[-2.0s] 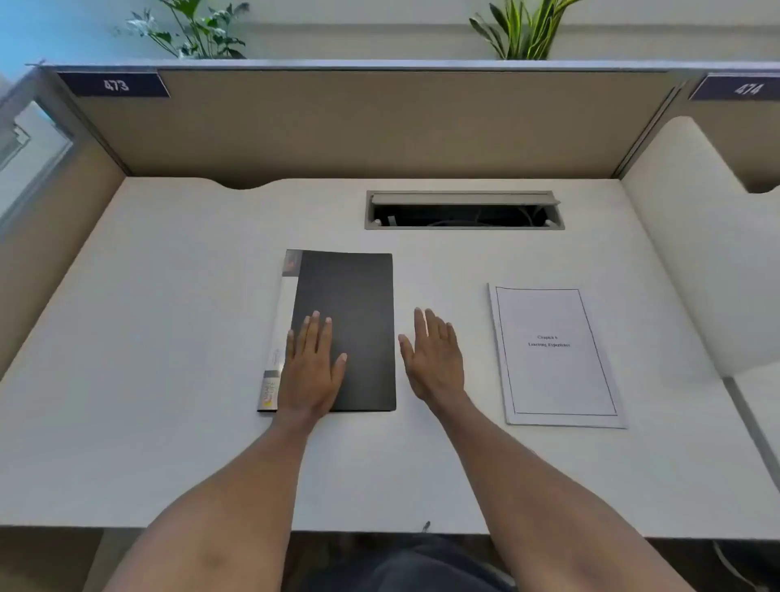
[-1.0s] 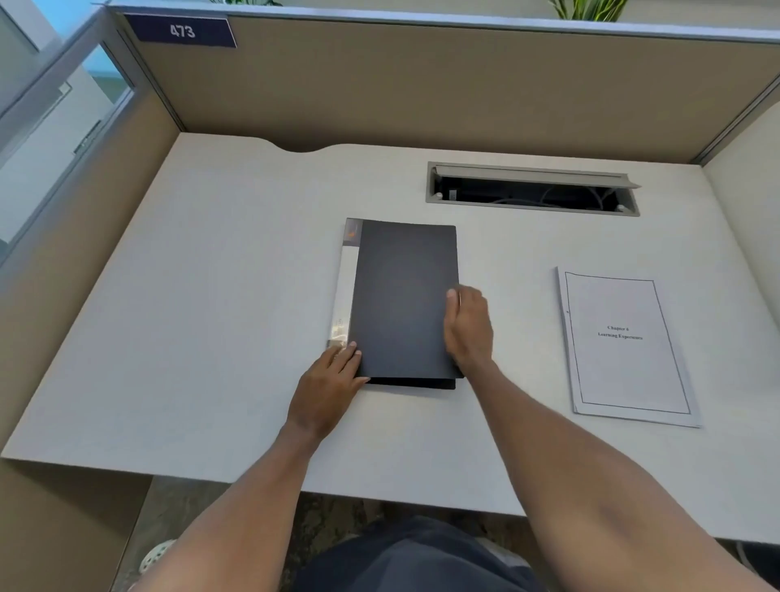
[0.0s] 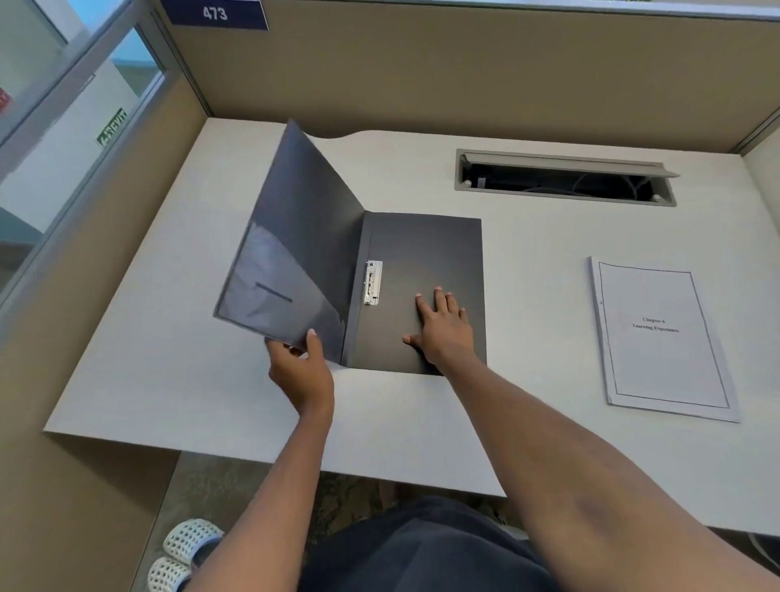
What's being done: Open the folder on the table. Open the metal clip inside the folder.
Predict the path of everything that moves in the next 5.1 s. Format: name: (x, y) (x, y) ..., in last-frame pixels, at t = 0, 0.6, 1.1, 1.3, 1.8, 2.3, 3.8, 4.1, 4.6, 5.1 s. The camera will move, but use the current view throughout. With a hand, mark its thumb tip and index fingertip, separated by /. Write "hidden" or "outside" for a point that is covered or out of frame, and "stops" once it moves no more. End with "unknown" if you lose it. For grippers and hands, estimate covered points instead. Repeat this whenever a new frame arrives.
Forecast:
left hand: (311, 330)/(286, 323) (312, 342)/(272, 317) (380, 323)/(339, 287) (382, 328)/(341, 290) (383, 327)/(345, 294) (367, 323)/(347, 294) (384, 330)/(346, 292) (384, 330)/(345, 290) stops
right hand: (405, 335)/(422, 293) (406, 334)/(423, 292) (405, 334)/(422, 293) (404, 333)/(423, 293) (366, 293)/(409, 273) (364, 296)/(409, 272) (386, 244)/(376, 244) (383, 245)/(373, 243) (403, 253)/(389, 246) (423, 277)/(415, 267)

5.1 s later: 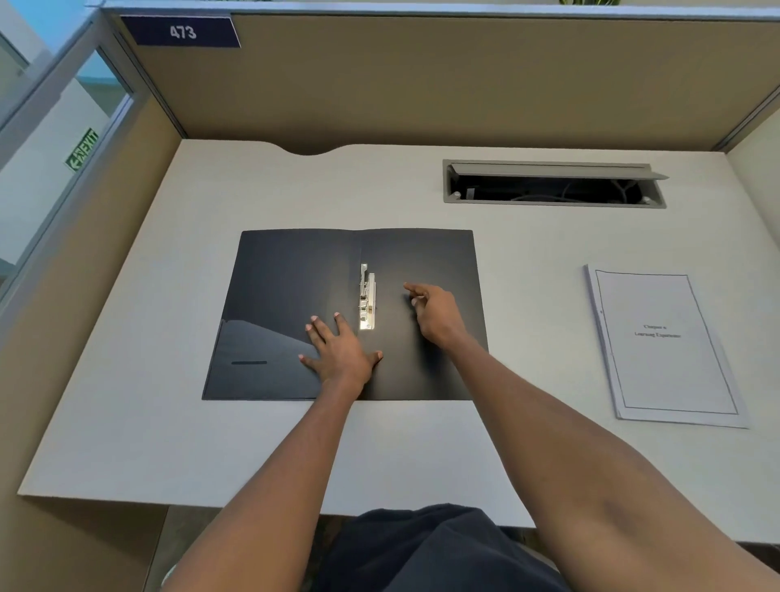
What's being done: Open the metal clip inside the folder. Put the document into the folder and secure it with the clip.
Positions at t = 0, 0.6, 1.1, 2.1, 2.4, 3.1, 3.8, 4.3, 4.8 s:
white printed document: (663, 344) (663, 344) (663, 344) (670, 347) (666, 345) (565, 324) (443, 313) (431, 310) (423, 315)
left hand: (381, 353)/(334, 313) (464, 327)/(438, 293) (608, 341)/(581, 325) (621, 339)/(628, 336) (617, 349)/(620, 341) (503, 332)/(502, 323) (372, 309)/(357, 280) (363, 351)/(349, 287) (358, 349)/(350, 288)
right hand: (420, 299)/(410, 288) (538, 312)/(536, 294) (691, 332)/(694, 319) (699, 358)/(725, 350) (699, 359)/(725, 351) (623, 315)/(629, 326) (494, 314)/(488, 309) (479, 311)/(475, 305) (468, 309)/(471, 307)

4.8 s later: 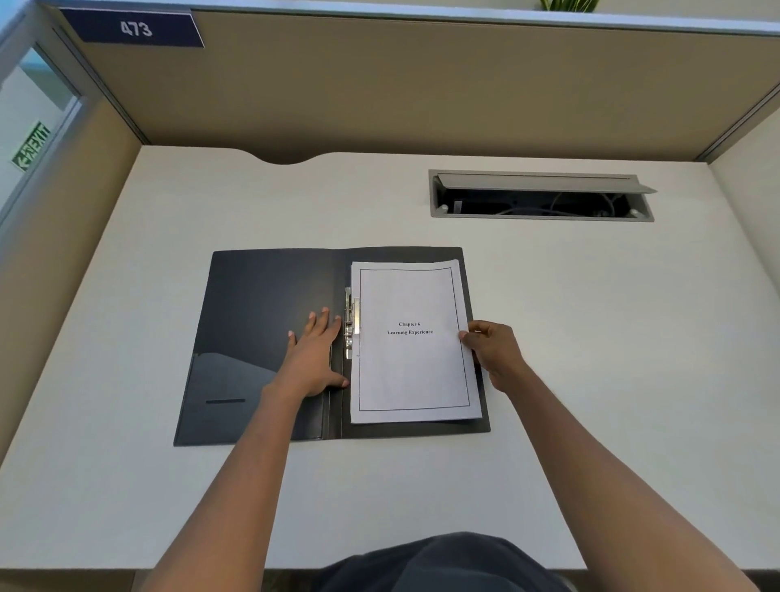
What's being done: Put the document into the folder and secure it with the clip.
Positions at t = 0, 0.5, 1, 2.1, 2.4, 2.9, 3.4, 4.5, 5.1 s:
left hand: (345, 380)/(334, 313) (338, 278)/(339, 264) (350, 267)/(353, 280) (385, 265)/(401, 258) (384, 263)/(397, 253) (355, 259)/(356, 257) (353, 262)/(354, 258) (346, 260)/(356, 260) (345, 265)/(348, 262)
right hand: (461, 335)/(463, 332) (464, 326)/(473, 327) (475, 333)/(475, 334) (415, 427)/(413, 417) (419, 426)/(411, 425) (469, 362)/(474, 349) (462, 365)/(467, 345) (473, 291)/(459, 293) (461, 290)/(454, 288)

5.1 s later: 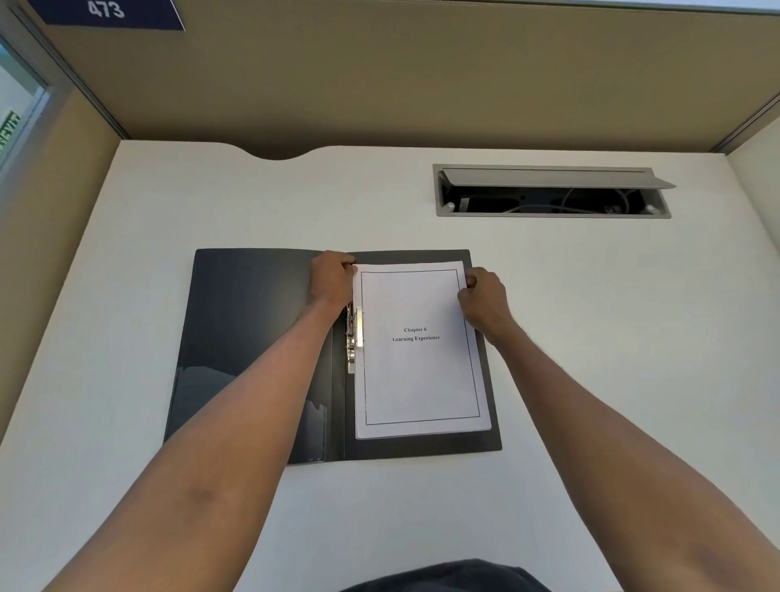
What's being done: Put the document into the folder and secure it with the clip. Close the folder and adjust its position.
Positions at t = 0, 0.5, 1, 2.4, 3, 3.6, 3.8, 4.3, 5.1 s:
left hand: (346, 271)/(350, 269) (350, 272)/(351, 264) (344, 279)/(340, 290) (354, 355)/(340, 367) (358, 363)/(332, 374) (356, 363)/(334, 377) (354, 364)/(337, 378) (334, 355)/(329, 366) (202, 325)/(185, 335)
right hand: (473, 297)/(465, 295) (415, 376)/(415, 335) (415, 375)/(414, 335) (418, 376)/(415, 337) (418, 375)/(415, 336) (419, 376)/(415, 336) (419, 376)/(415, 336) (414, 379)/(416, 342) (393, 407)/(407, 364)

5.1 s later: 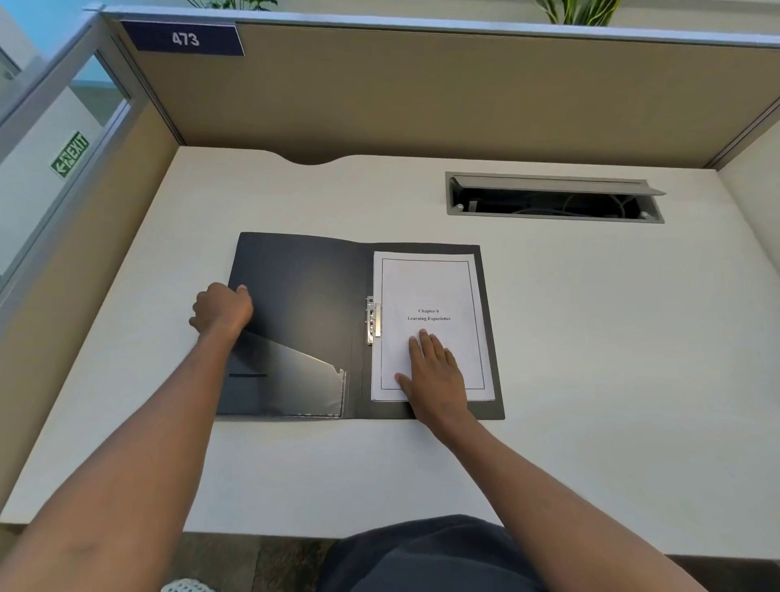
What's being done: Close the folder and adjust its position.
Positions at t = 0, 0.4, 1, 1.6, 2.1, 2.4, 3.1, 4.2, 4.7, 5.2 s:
black folder: (356, 327) (391, 331) (451, 336) (497, 344) (486, 347) (488, 346) (490, 343) (421, 318) (388, 247) (386, 222)
left hand: (240, 290)/(224, 301) (264, 288)/(255, 294) (402, 230)/(399, 252) (497, 359)/(497, 302) (498, 367)/(492, 319) (465, 346)/(452, 310) (442, 326)/(431, 312) (364, 302)/(361, 305) (337, 233)/(334, 237) (340, 209)/(332, 214)
right hand: (401, 370)/(415, 335) (438, 381)/(453, 346) (404, 290)/(430, 253) (551, 338)/(559, 310) (525, 367)/(541, 344) (507, 375)/(523, 337) (510, 376)/(523, 337) (457, 319)/(481, 291) (422, 246)/(443, 226) (418, 224)/(438, 207)

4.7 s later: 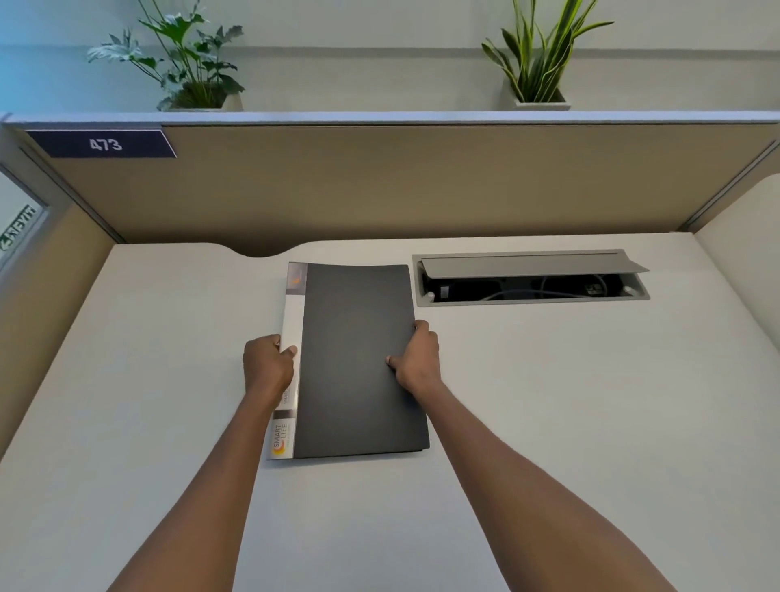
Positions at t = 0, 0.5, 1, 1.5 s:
black folder: (351, 360) (349, 325) stops
left hand: (291, 348)/(289, 350) (296, 313)/(288, 317) (291, 315)/(280, 321) (315, 371)/(290, 347)
right hand: (390, 358)/(412, 330) (384, 325)/(406, 302) (383, 324)/(403, 307) (398, 386)/(415, 353)

